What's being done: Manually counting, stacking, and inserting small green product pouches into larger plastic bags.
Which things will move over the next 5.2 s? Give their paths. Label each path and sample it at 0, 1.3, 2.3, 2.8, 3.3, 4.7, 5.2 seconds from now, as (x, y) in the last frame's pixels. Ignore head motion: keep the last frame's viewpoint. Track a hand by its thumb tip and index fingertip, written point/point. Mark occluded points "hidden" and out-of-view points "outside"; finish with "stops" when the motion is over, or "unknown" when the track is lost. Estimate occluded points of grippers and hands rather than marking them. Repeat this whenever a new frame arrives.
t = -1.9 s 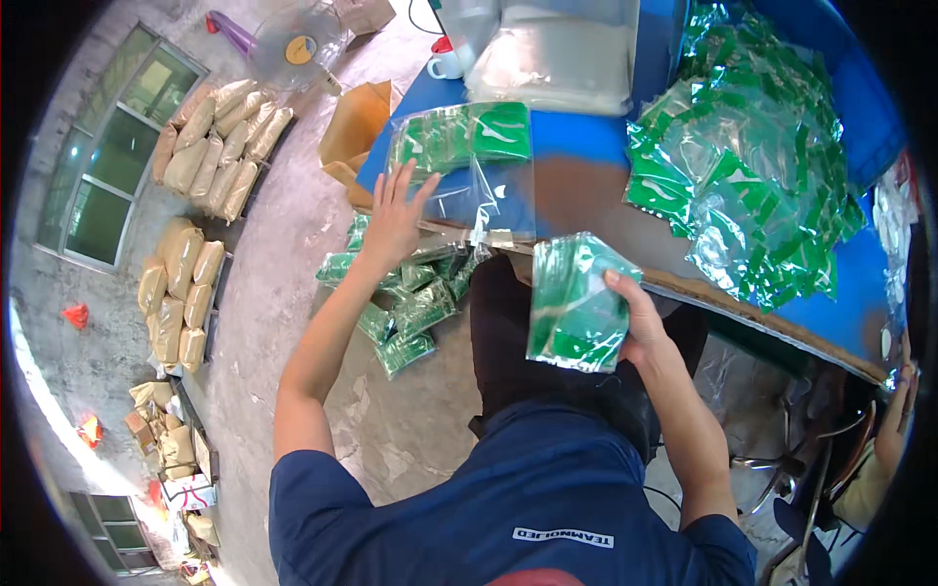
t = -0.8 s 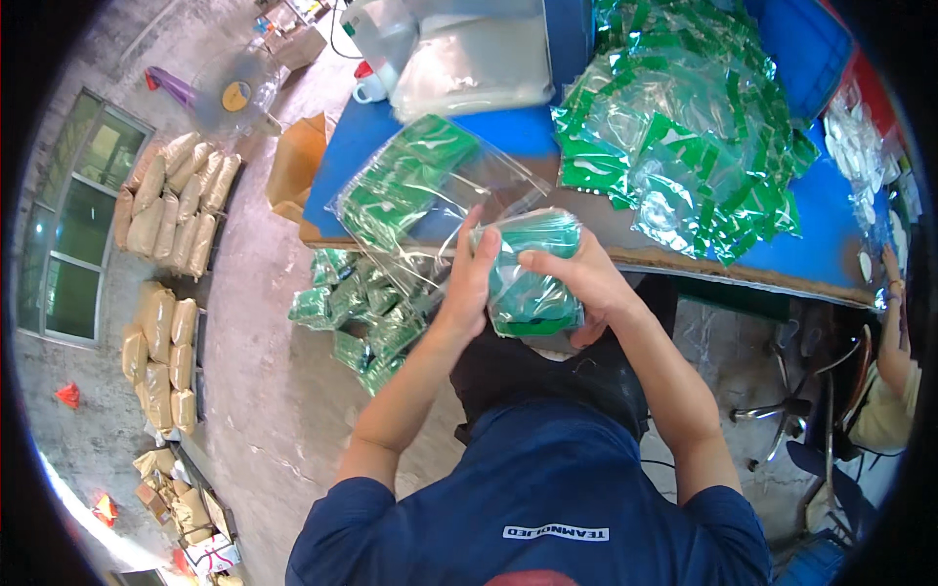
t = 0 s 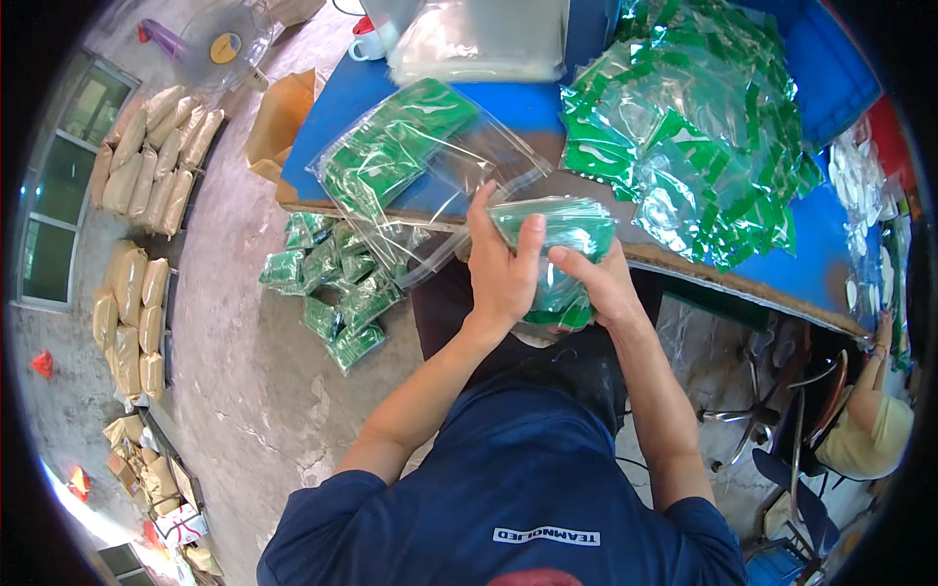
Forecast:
large clear plastic bag: (425, 173) (425, 147) (462, 176) (468, 188) (478, 188) (478, 175) (482, 184)
stack of green pouches: (557, 259) (473, 204) (483, 135) (495, 142) (503, 145) (512, 145) (484, 143)
left hand: (532, 217)/(492, 188) (469, 140)/(464, 131) (415, 131)/(408, 120) (428, 150)/(417, 123) (438, 138)/(441, 119) (414, 147)/(422, 127) (414, 143)/(420, 123)
right hand: (552, 250)/(549, 226) (472, 171)/(465, 172) (513, 125)/(470, 128) (526, 148)/(517, 172) (522, 139)/(518, 169) (533, 181)/(538, 185) (513, 131)/(507, 139)

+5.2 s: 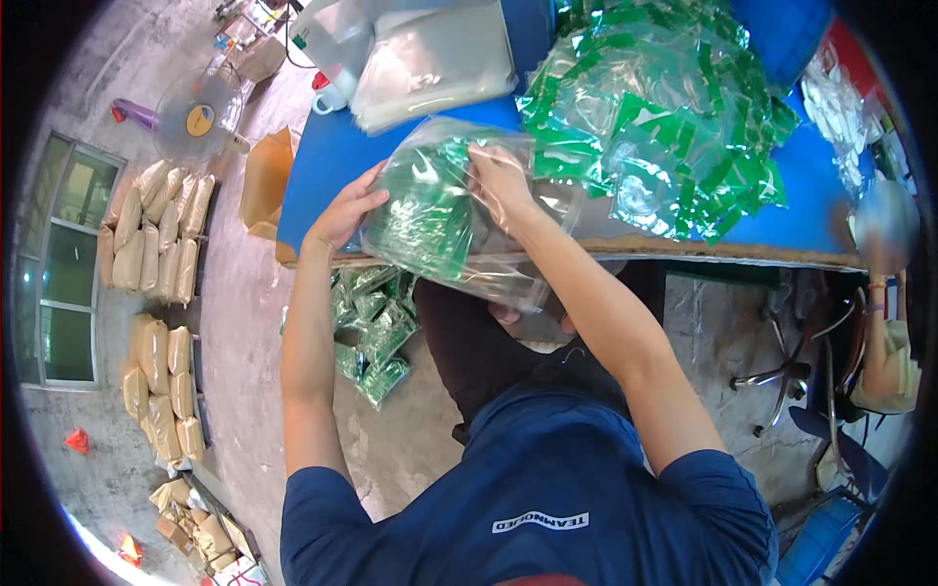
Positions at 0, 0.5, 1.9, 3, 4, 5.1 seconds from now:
large clear plastic bag: (457, 208) (452, 213) (392, 191) stops
stack of green pouches: (451, 168) (412, 143) (412, 143) (412, 143) hidden hidden
left hand: (386, 182)/(391, 160) (448, 219)/(451, 163) (522, 284)/(524, 270) (525, 281)/(526, 262) (527, 294)/(524, 269) (498, 297)/(512, 278)
right hand: (476, 150)/(473, 159) (610, 233)/(614, 221) (547, 171)/(561, 126) (561, 234)/(552, 215) (649, 176)/(666, 167) (570, 296)/(548, 288)

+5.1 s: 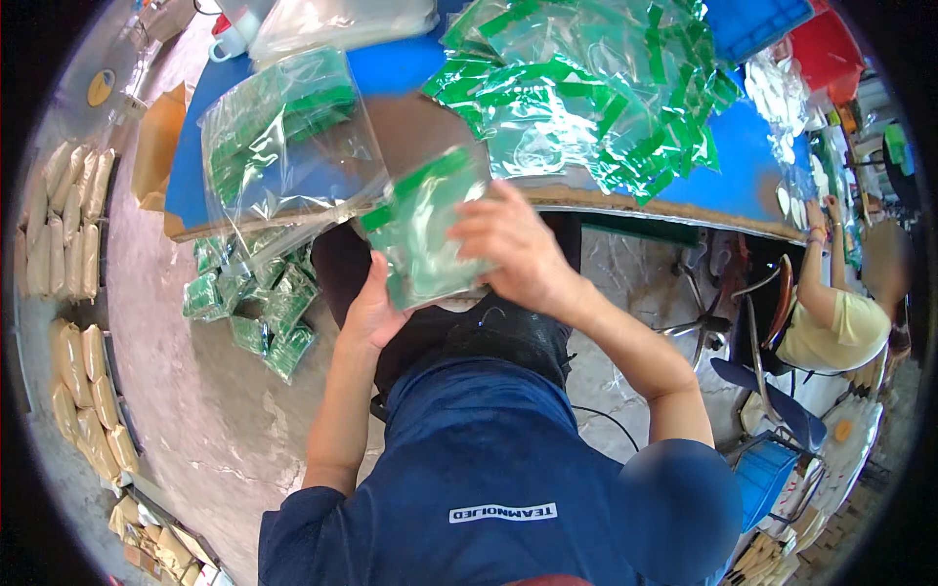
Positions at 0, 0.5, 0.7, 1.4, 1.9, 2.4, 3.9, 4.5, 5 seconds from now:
stack of green pouches: (428, 230) (435, 209) (429, 217) (430, 222) (464, 275) (379, 265) (392, 235) (451, 289) (448, 285)
small green pouch: (528, 144) (528, 144) (490, 137) hidden hidden hidden hidden hidden hidden
small green pouch: hidden hidden hidden hidden (457, 214) (418, 182) hidden hidden hidden
small green pouch: hidden hidden hidden (576, 108) (576, 108) (576, 108) (576, 108) (576, 108) (501, 186)
left hand: (406, 260)/(420, 239) (445, 237)/(433, 212) (438, 243)/(432, 217) (442, 261)/(434, 230) (437, 269)/(435, 241) (388, 291)/(390, 253) (394, 273)/(408, 231) (433, 329)/(426, 269) (432, 318)/(428, 281)
right hand: (487, 255)/(463, 248) (508, 192)/(508, 155) (501, 217)/(496, 180) (489, 194)/(501, 143) (491, 236)/(476, 217) (447, 212)/(454, 185) (487, 185)/(483, 176) (468, 251)/(461, 250) (518, 231)/(502, 204)

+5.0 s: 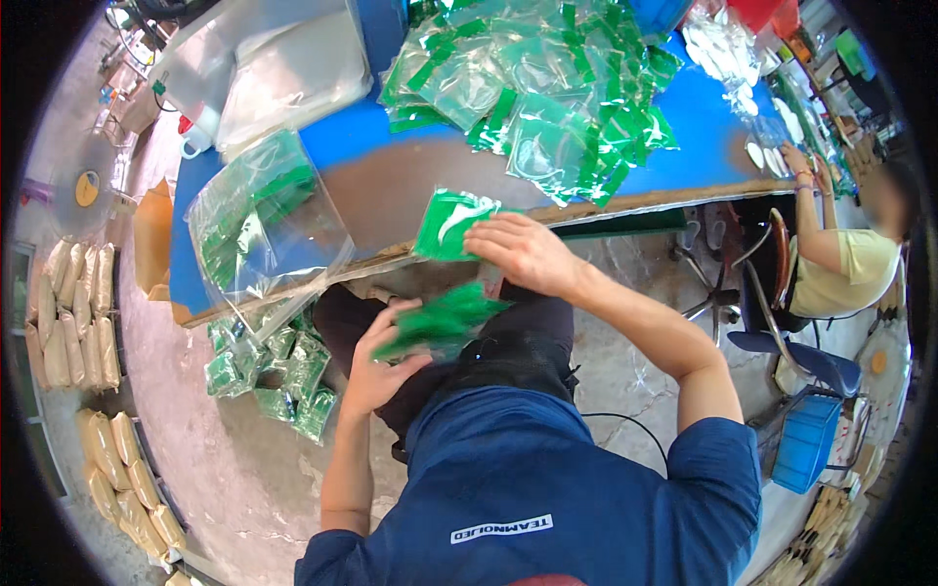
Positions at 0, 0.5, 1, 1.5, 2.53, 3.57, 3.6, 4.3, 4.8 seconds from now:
stack of green pouches: (437, 325) (385, 295) (395, 273) (391, 270) (421, 282) (443, 288) (448, 300) (374, 261) (390, 258)
small green pouch: hidden hidden hidden hidden hidden (564, 254) (562, 274) hidden hidden
left hand: (428, 358)/(418, 325) (393, 333)/(403, 290) (406, 307)/(399, 277) (399, 304)/(392, 277) (420, 319)/(427, 286) (433, 332)/(434, 280) (437, 343)/(437, 283) (380, 298)/(392, 271) (388, 302)/(398, 277)
right hand: (493, 261)/(471, 240) (513, 168)/(523, 141) (460, 272)/(441, 247) (457, 208)/(471, 182) (502, 224)/(514, 183) (574, 232)/(569, 228) (559, 243)/(557, 242) (440, 243)/(431, 215) (487, 185)/(503, 153)

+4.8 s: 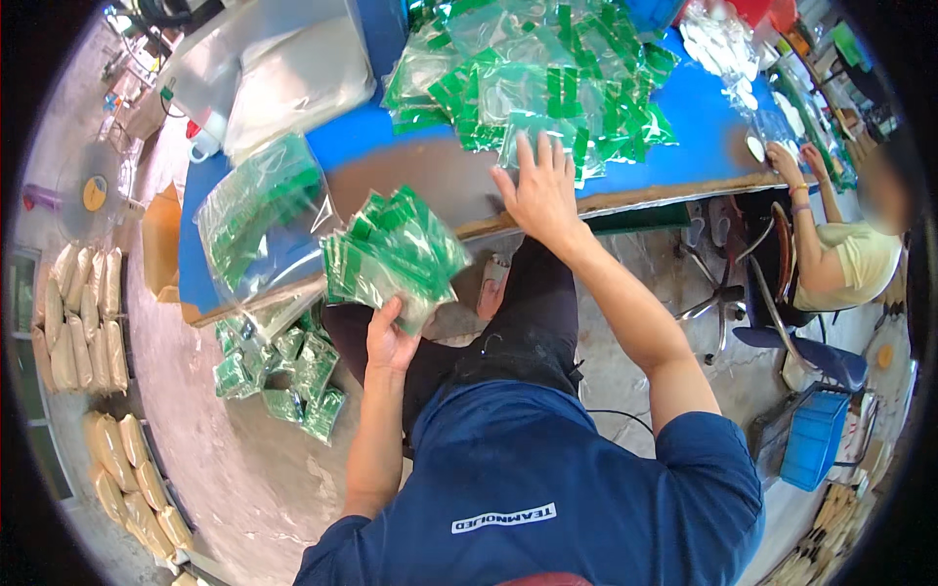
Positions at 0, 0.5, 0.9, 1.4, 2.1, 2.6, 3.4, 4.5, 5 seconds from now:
stack of green pouches: (396, 258) (397, 266) (399, 261) (410, 255) (394, 271) (399, 274) (412, 261) (413, 270) (383, 178)
small green pouch: hidden hidden hidden hidden (417, 116) (383, 106) hidden hidden hidden
left hand: (394, 300)/(404, 276) (396, 313)/(399, 281) (387, 309)/(397, 280) (407, 300)/(418, 272) (397, 313)/(398, 280) (399, 317)/(407, 287) (392, 300)/(409, 275) (404, 314)/(410, 287) (399, 228)/(375, 191)
right hand: (488, 185)/(503, 153) (453, 171)/(474, 147) (500, 215)/(505, 201) (486, 182)/(493, 164) (430, 188)/(432, 178) (420, 141)/(425, 128) (513, 118)/(534, 105) (538, 86)/(533, 67) (460, 159)/(462, 104)

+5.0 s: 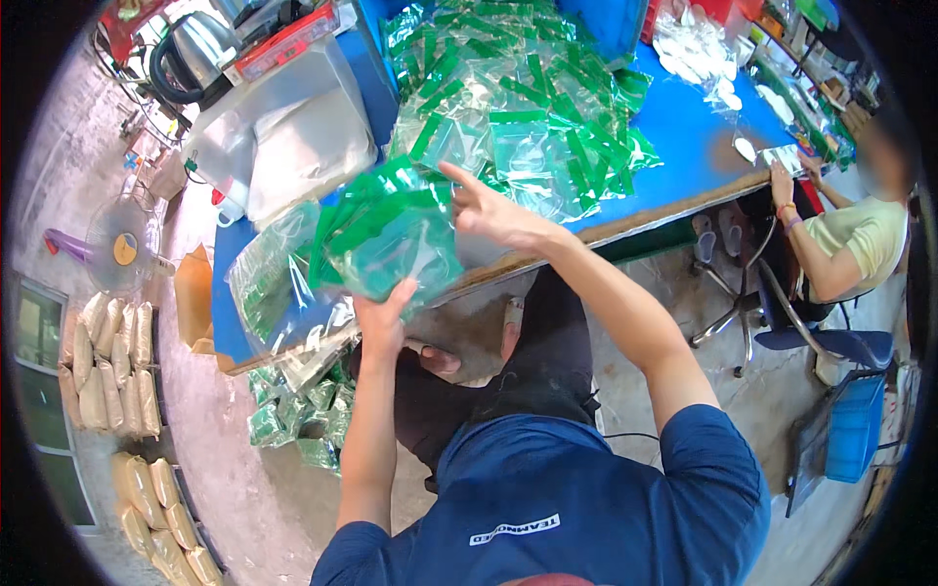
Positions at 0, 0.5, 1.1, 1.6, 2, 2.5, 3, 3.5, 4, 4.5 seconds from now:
stack of green pouches: (388, 237) (408, 234) (410, 237) (420, 303) (441, 332) (447, 321) (417, 320) (432, 222) (363, 269) (406, 236)
left hand: (407, 280)/(385, 249) (424, 267)/(375, 214) (433, 273)/(371, 217) (440, 338)/(418, 282) (418, 349)/(388, 275) (405, 328)/(411, 293) (371, 321)/(368, 288) (292, 323)/(279, 305) (293, 293)/(289, 289) (321, 268)/(316, 260)
right hand: (449, 215)/(452, 163) (428, 276)/(424, 189) (432, 279)/(423, 211) (465, 269)/(452, 272) (481, 304)/(443, 322) (459, 332)/(457, 269) (425, 334)/(415, 256) (442, 251)/(463, 189) (363, 273)/(365, 258) (411, 237)/(415, 216)

